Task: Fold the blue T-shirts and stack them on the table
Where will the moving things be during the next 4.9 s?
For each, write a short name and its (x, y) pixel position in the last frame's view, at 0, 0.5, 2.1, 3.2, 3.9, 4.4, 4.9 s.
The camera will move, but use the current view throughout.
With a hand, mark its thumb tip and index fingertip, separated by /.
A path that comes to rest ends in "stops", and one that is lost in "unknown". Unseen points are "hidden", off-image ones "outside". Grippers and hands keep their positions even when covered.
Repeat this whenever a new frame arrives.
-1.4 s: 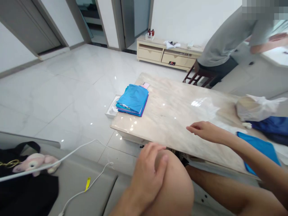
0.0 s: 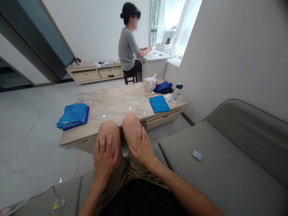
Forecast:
blue T-shirt with PEAK logo: (159, 104) (159, 104) (159, 103) (114, 114) (116, 116) (143, 105) (141, 105)
left hand: (115, 147)/(111, 134) (114, 149)/(111, 135) (107, 126)/(108, 124) (97, 130)/(101, 129) (102, 128)/(106, 128) (97, 128)/(101, 128) (95, 127)/(99, 128)
right hand: (130, 146)/(139, 128) (132, 146)/(137, 129) (157, 110)/(157, 110) (129, 90)/(129, 92) (115, 119)/(115, 113) (139, 110)/(143, 109) (134, 112)/(130, 109)

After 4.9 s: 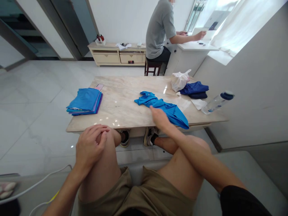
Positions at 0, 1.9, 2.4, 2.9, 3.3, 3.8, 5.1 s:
blue T-shirt with PEAK logo: (163, 109) (140, 120) (142, 121) (143, 120) (144, 121) stops
left hand: (104, 132)/(109, 131) (122, 114)/(116, 116) (113, 116)/(111, 114) (130, 120)/(127, 113) (118, 124)/(120, 113) unknown
right hand: (154, 116)/(149, 111) (156, 116)/(158, 117) (160, 115)/(162, 109) (155, 114)/(154, 109) (164, 113)/(165, 106) (158, 116)/(158, 108) (157, 114)/(161, 109)

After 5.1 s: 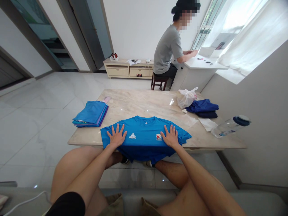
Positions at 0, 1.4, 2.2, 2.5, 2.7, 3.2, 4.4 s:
blue T-shirt with PEAK logo: (145, 140) (144, 133) (144, 127) (144, 126) (144, 125) (144, 123) (141, 124)
left hand: (126, 131)/(123, 125) (122, 121)/(116, 116) (124, 109)/(120, 105) (125, 106)/(120, 102) (125, 105)/(120, 101) (131, 118)/(129, 112) (126, 129)/(123, 123)
right hand: (161, 132)/(166, 126) (163, 123)/(170, 120) (163, 111)/(170, 109) (162, 107)/(169, 105) (162, 105)/(169, 103) (157, 117)/(160, 112) (158, 131)/(164, 127)

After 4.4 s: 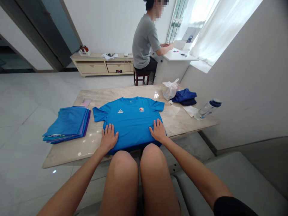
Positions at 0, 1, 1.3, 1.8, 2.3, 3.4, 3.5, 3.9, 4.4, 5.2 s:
left hand: (117, 132)/(113, 126) (107, 120)/(102, 117) (107, 121)/(99, 117) (117, 129)/(113, 123) stops
right hand: (150, 127)/(155, 121) (156, 110)/(158, 106) (164, 109)/(165, 105) (162, 108)/(163, 105) (161, 107)/(161, 108) (160, 115)/(160, 114) (161, 114)/(160, 114) (160, 106)/(159, 106) (165, 105)/(166, 106) (162, 104)/(163, 104)

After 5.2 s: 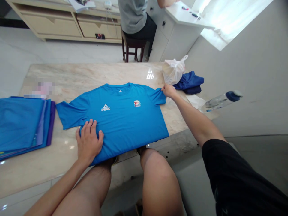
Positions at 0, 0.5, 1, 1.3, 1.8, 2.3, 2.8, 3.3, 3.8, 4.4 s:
blue T-shirt with PEAK logo: (124, 119) (124, 119) (126, 119) (125, 120) (125, 120) (131, 118) (131, 117) (130, 118) (131, 118) (129, 120)
left hand: (101, 131)/(96, 121) (101, 130)/(96, 121) (100, 131)/(96, 120) (100, 131)/(96, 120) (100, 131)/(97, 121) (103, 125)/(99, 114) (87, 114)/(81, 107) (85, 107)/(83, 106) (87, 107)/(80, 100) (102, 97)/(97, 91)
right hand: (161, 91)/(162, 91) (167, 91)/(167, 89) (156, 97)/(160, 92) (157, 96)/(160, 90) (151, 97)/(154, 90) (153, 98)/(158, 92) unknown

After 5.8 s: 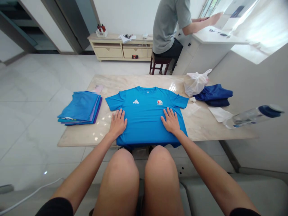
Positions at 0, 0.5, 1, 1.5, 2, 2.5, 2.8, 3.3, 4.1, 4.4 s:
blue T-shirt with PEAK logo: (148, 116) (149, 118) (148, 118) (148, 118) (148, 116) (147, 117) (147, 117) (145, 116) (141, 112) (143, 110)
left hand: (126, 120)/(125, 113) (122, 152)/(120, 153) (114, 155)/(115, 157) (111, 163)/(113, 165) (121, 102)/(119, 98) (126, 99)/(122, 94) (124, 97)/(119, 92) (123, 92)/(118, 88) (124, 94)/(116, 89) (127, 119)/(124, 111)
right hand: (161, 117)/(164, 110) (162, 117)/(164, 110) (162, 117)/(165, 110) (162, 117)/(164, 110) (175, 105)/(176, 100) (170, 100)/(172, 96) (170, 99)/(173, 95) (171, 95)/(174, 91) (167, 96)/(169, 89) (165, 122)/(166, 113)

